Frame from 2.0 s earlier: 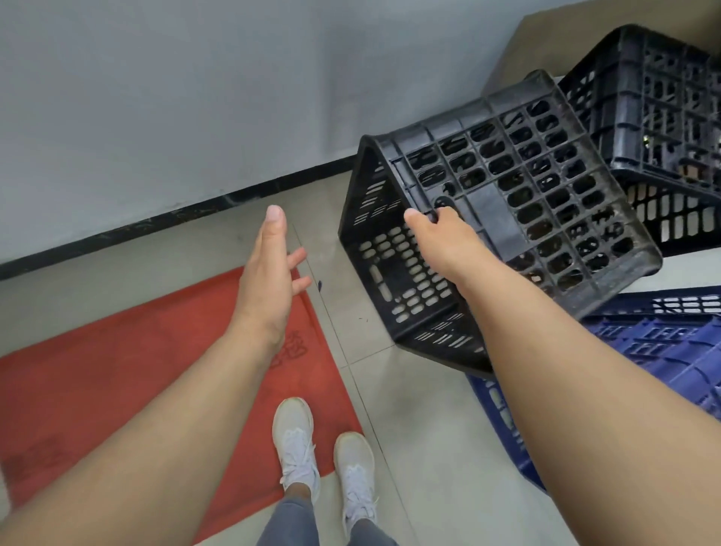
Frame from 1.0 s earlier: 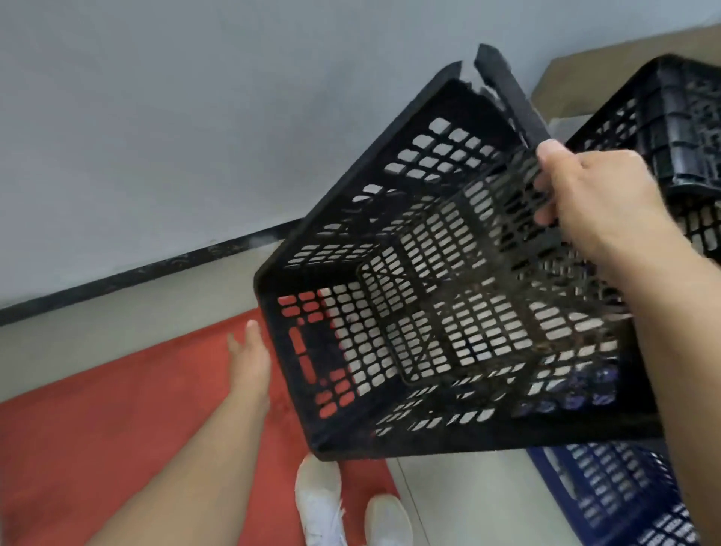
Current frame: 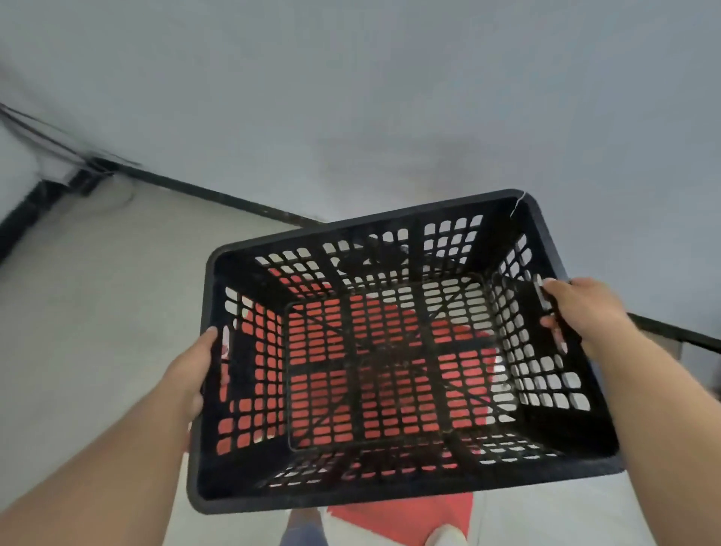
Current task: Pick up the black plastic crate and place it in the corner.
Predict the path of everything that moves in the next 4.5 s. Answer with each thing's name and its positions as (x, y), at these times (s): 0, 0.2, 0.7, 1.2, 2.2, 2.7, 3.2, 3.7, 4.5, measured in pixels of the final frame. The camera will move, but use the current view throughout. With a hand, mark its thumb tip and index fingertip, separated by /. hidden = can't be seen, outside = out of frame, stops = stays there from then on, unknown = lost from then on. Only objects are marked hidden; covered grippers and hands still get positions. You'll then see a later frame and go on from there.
black plastic crate: (394, 355) (316, 339) (145, 330) (86, 333) (118, 323) (119, 318) (102, 310) stops
left hand: (219, 326)/(236, 352) (116, 337)/(142, 358) outside outside outside outside outside outside outside
right hand: (542, 281)/(543, 297) (424, 235)/(420, 255) (159, 186)/(156, 199) (65, 196)/(68, 200) (75, 216)/(89, 223) (78, 219)/(93, 220) (34, 227)/(52, 232) outside outside/(37, 277)

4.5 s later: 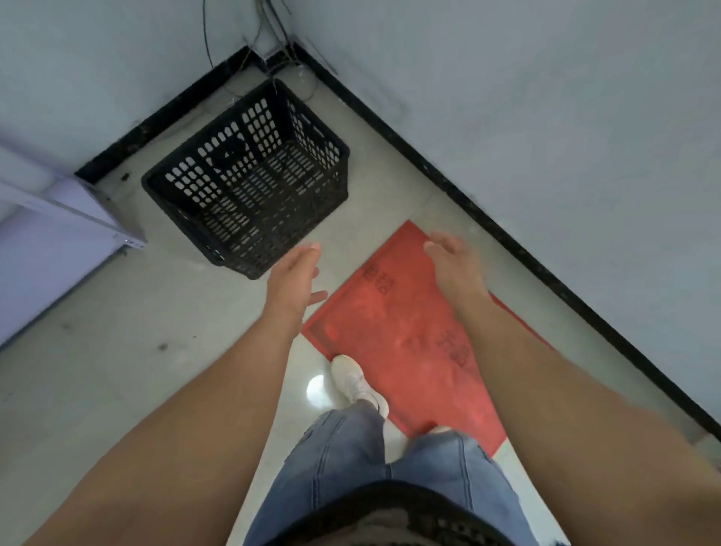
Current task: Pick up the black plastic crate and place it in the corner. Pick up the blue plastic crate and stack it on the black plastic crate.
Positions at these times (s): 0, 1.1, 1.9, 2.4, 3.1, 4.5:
blue plastic crate: hidden outside outside outside outside (467, 379)
left hand: (314, 243)/(315, 243) outside outside outside outside (417, 317)/(415, 314)
right hand: (429, 240)/(426, 235) outside outside outside outside (576, 439)/(563, 433)

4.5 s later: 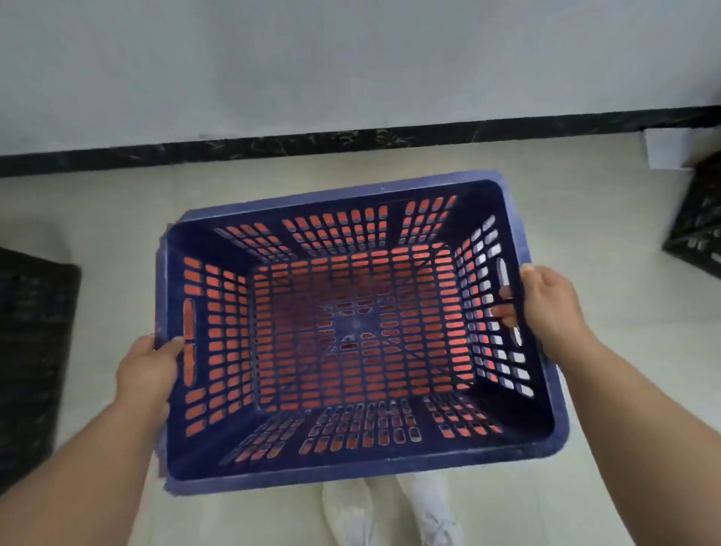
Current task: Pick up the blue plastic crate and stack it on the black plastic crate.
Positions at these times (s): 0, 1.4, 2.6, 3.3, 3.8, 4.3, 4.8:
blue plastic crate: (355, 332) (331, 308) (256, 389) outside outside outside outside
left hand: (182, 334)/(184, 332) (170, 286)/(196, 300) outside unknown
right hand: (525, 266)/(506, 276) (472, 268)/(453, 283) (471, 228)/(457, 262) unknown

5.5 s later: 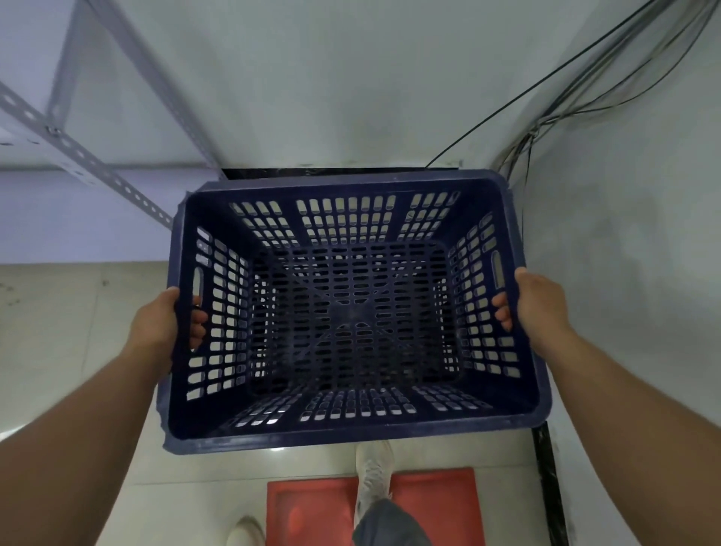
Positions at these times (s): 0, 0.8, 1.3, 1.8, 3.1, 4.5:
blue plastic crate: (351, 313) (351, 311) (354, 324) (356, 326) (356, 333) (353, 317)
left hand: (179, 291)/(203, 303) (181, 288)/(203, 300) (198, 323)/(218, 329) (192, 304)/(211, 318) (167, 299)/(189, 320) (171, 276)/(195, 301)
right hand: (520, 269)/(496, 290) (518, 276)/(497, 287) (513, 305)/(493, 322) (521, 305)/(504, 325) (528, 293)/(508, 321) (513, 271)/(501, 298)

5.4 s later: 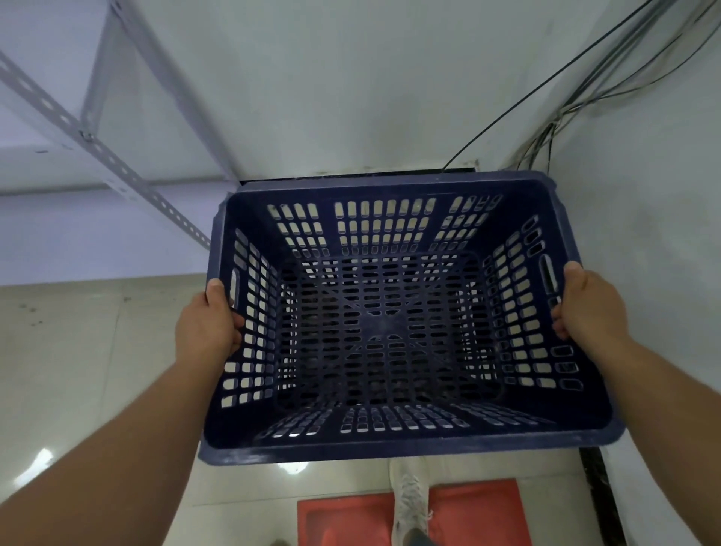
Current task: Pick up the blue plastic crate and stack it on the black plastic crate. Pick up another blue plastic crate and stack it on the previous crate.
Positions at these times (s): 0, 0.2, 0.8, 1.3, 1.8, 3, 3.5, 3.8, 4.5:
blue plastic crate: (394, 321) (387, 323) (385, 307) (408, 274) (408, 274) (408, 274) (408, 274) hidden hidden
left hand: (211, 278)/(232, 301) (211, 280)/(231, 301) (209, 276)/(195, 288) (199, 378)/(211, 370) outside unknown
right hand: (573, 261)/(556, 291) (573, 258)/(555, 286) (553, 267)/(590, 272) (497, 364)/(505, 405) outside unknown

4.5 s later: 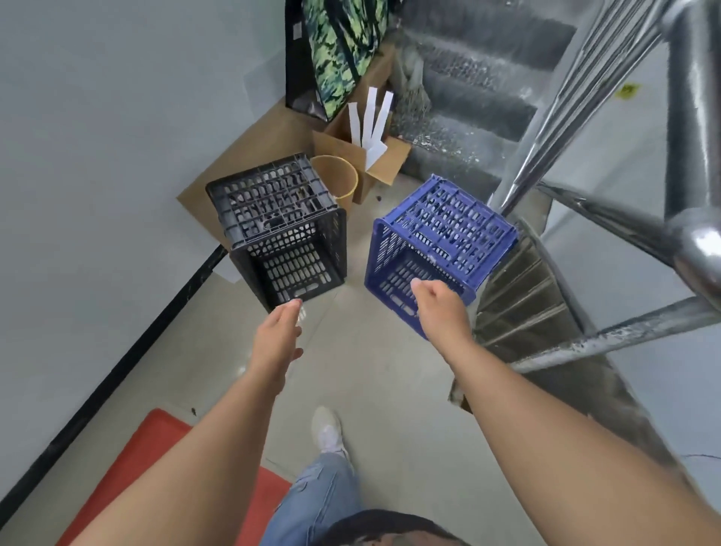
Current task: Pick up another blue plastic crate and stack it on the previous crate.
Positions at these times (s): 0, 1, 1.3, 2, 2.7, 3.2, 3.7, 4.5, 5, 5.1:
blue plastic crate: (439, 253) (444, 241) (444, 240) (425, 262) (295, 389) (191, 501) outside outside outside outside
left hand: (295, 300)/(303, 297) (335, 266)/(342, 272) (336, 271)/(344, 276) (305, 314)/(314, 317) (166, 497)/(164, 511) outside outside outside outside outside
right hand: (416, 279)/(412, 291) (414, 243)/(424, 237) (406, 238)/(420, 238) (392, 251)/(409, 255) (262, 323)/(276, 348) (170, 407)/(177, 434) (150, 455)/(156, 468) (159, 457)/(160, 469) (116, 467)/(118, 482) (97, 476)/(98, 494)

